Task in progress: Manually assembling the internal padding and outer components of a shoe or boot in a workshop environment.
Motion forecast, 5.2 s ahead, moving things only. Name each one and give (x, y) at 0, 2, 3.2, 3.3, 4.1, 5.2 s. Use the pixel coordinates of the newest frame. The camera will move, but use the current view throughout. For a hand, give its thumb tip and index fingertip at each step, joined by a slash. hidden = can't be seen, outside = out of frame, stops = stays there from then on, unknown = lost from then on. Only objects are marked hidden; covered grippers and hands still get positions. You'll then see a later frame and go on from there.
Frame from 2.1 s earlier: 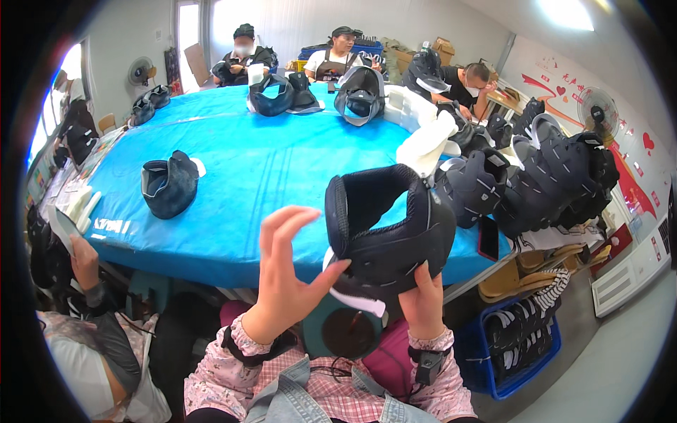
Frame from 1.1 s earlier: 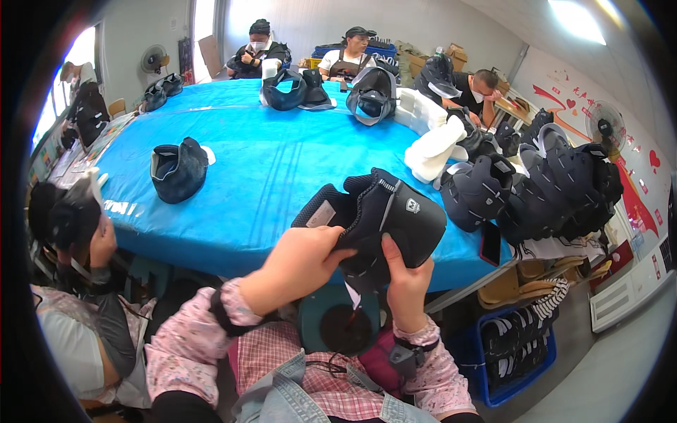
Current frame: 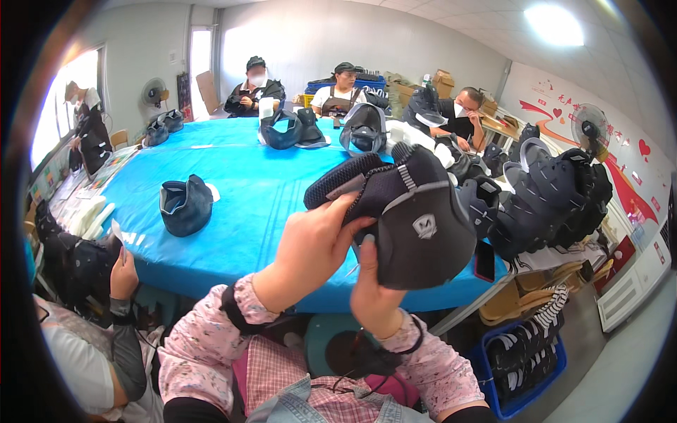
black padded boot liner with logo: (402, 217) (389, 208) (375, 216) (374, 213) (377, 219) (424, 196)
left hand: (361, 221)/(350, 196) (347, 215)/(358, 196) (359, 223)/(355, 202) (358, 220)/(345, 206) (329, 216)/(360, 201) (364, 196)/(361, 195)
right hand: (366, 240)/(378, 220) (407, 228)/(405, 205) (414, 224)/(402, 200) (405, 223)/(402, 198) (384, 266)/(386, 229) (412, 219)/(411, 201)

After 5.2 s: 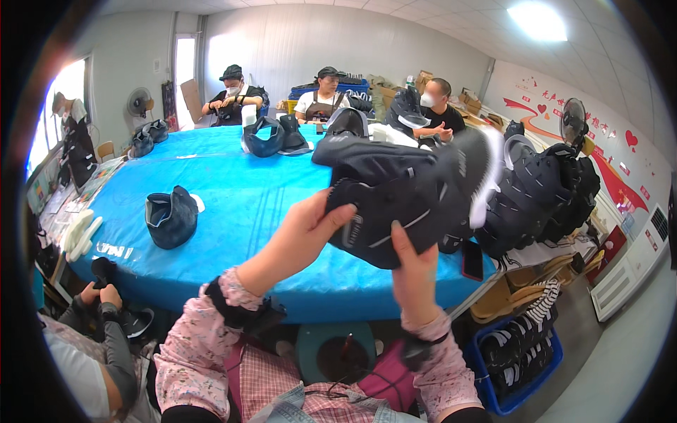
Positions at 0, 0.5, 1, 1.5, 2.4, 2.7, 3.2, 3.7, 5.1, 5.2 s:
black padded boot liner with logo: (407, 199) (401, 202) (400, 212) (416, 220) (380, 267) (374, 268) (376, 271) (352, 275) (462, 184) (464, 184)
left hand: (347, 202)/(344, 200) (359, 227)/(346, 214) (348, 198)/(337, 190) (337, 252)/(333, 229) (309, 275)/(290, 260) (329, 305)/(320, 288) (334, 314)/(324, 298) (325, 308)/(314, 296) (449, 173)/(430, 157) (461, 181)/(445, 162)
right hand: (396, 223)/(395, 204) (380, 213)/(380, 208) (355, 231)/(354, 231) (383, 261)/(386, 250) (341, 302)/(344, 284) (383, 288)/(375, 267) (401, 276)/(393, 255) (394, 264)/(378, 252) (481, 194)/(490, 186) (476, 192)/(493, 183)

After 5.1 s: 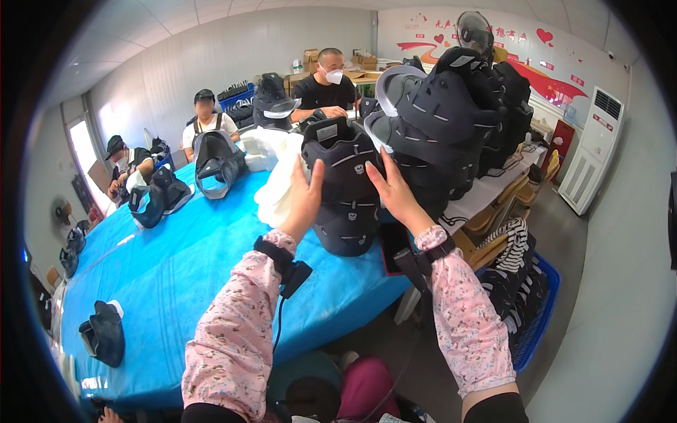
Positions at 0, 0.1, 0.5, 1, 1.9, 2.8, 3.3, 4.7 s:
black padded boot liner with logo: (341, 164) (343, 163) (353, 174) stops
black inside-out boot liner with grey rim: (218, 163) (218, 163) (218, 163) (218, 163) (218, 163) (206, 164) (213, 160) (183, 308)
left hand: (316, 159)/(291, 149) (336, 161)/(312, 145) (332, 197)/(304, 168) (189, 342)/(186, 330) (165, 371)/(154, 359) (166, 365)/(161, 357) (164, 373)/(159, 365) (174, 376)/(161, 356)
right hand: (368, 167)/(382, 148) (360, 168)/(383, 142) (385, 198)/(404, 175) (274, 252)/(276, 235) (227, 185)/(230, 182) (217, 162)/(215, 139) (211, 186)/(214, 172) (255, 222)/(266, 208)

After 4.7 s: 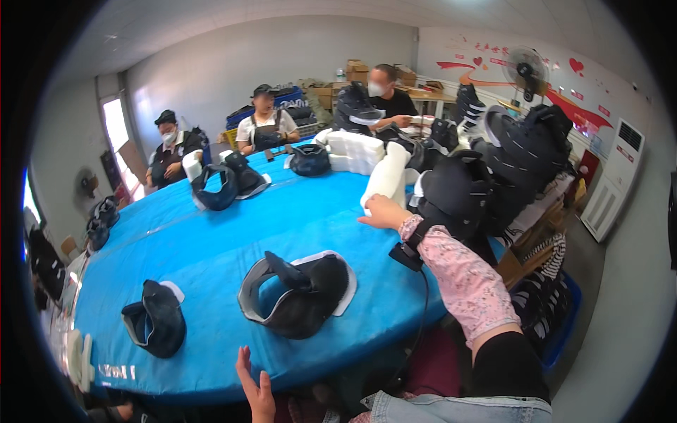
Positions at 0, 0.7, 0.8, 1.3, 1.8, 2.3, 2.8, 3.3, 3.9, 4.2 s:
stack of white foam pads: (385, 180) (378, 180) (368, 180) (368, 198) (386, 223) (374, 207) (375, 218) stops
single white foam collar pad: hidden hidden hidden hidden (402, 209) (375, 352) (431, 323) (405, 375) (415, 360) (426, 351)
left hand: (262, 368)/(241, 347) (262, 368)/(247, 354) (259, 369)/(247, 350) (279, 355)/(262, 329) (393, 251)/(363, 224) (374, 209)/(358, 208) (350, 305)/(353, 311) (302, 413)/(297, 404) (301, 412)/(298, 403) (365, 406)/(347, 384)
right hand: (358, 218)/(366, 206) (364, 190)/(385, 183) (361, 186)/(373, 181) (379, 194)/(378, 198) (416, 254)/(413, 230) (416, 355)/(430, 334) (448, 348)/(454, 329) (414, 377)/(417, 367) (425, 361)/(422, 354) (431, 371)/(431, 355)

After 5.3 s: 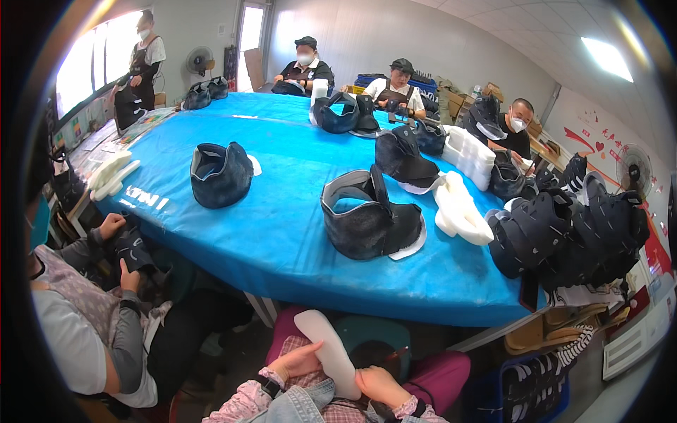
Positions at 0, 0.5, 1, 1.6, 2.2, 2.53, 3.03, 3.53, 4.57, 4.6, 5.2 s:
black inside-out boot liner with grey rim: (370, 218) (370, 218) (370, 218) (370, 218) (370, 218) (370, 218) (370, 218) (370, 218) (374, 243) (374, 246) (368, 250)
single white foam collar pad: (331, 352) (330, 353) (330, 354) (327, 324) (393, 317) (325, 345) (359, 350) (362, 358) (380, 168) (371, 171) (356, 220)
left hand: (322, 338)/(336, 341) (323, 340)/(337, 342) (321, 341)/(334, 343) (313, 316)/(310, 301) (308, 327)/(307, 304) (342, 370)/(306, 314) (342, 368)/(330, 338) (343, 379)/(327, 350) (357, 254)/(320, 188) (361, 262)/(323, 191) (356, 272)/(316, 209)
right hand: (354, 373)/(358, 379) (355, 375)/(360, 380) (355, 376)/(359, 377) (369, 346)/(364, 330) (396, 337)/(408, 309) (346, 379)/(355, 355) (390, 356)/(405, 339) (394, 361)/(408, 344) (398, 150)/(380, 157) (386, 148)/(367, 160) (370, 221)/(360, 206)

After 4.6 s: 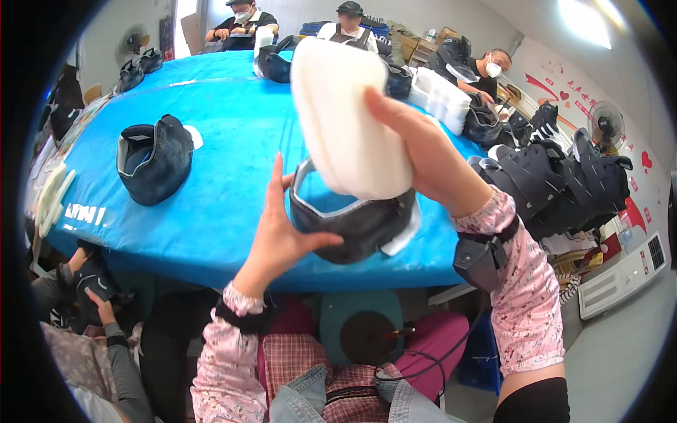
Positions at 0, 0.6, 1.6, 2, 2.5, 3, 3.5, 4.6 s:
single white foam collar pad: (349, 122) (326, 187) (327, 193) (328, 193) (328, 193) (312, 196) (333, 191) (329, 200)
left hand: (338, 237)/(276, 154) (335, 251)/(270, 178) (341, 250)/(275, 177) (341, 249)/(274, 175) unknown
right hand: (374, 88)/(339, 106) (346, 186)/(329, 168) (345, 189)/(329, 180) (346, 189)/(330, 180) (348, 190)/(325, 177) (329, 194)/(311, 181) (332, 186)/(342, 162) (344, 175)/(345, 175)

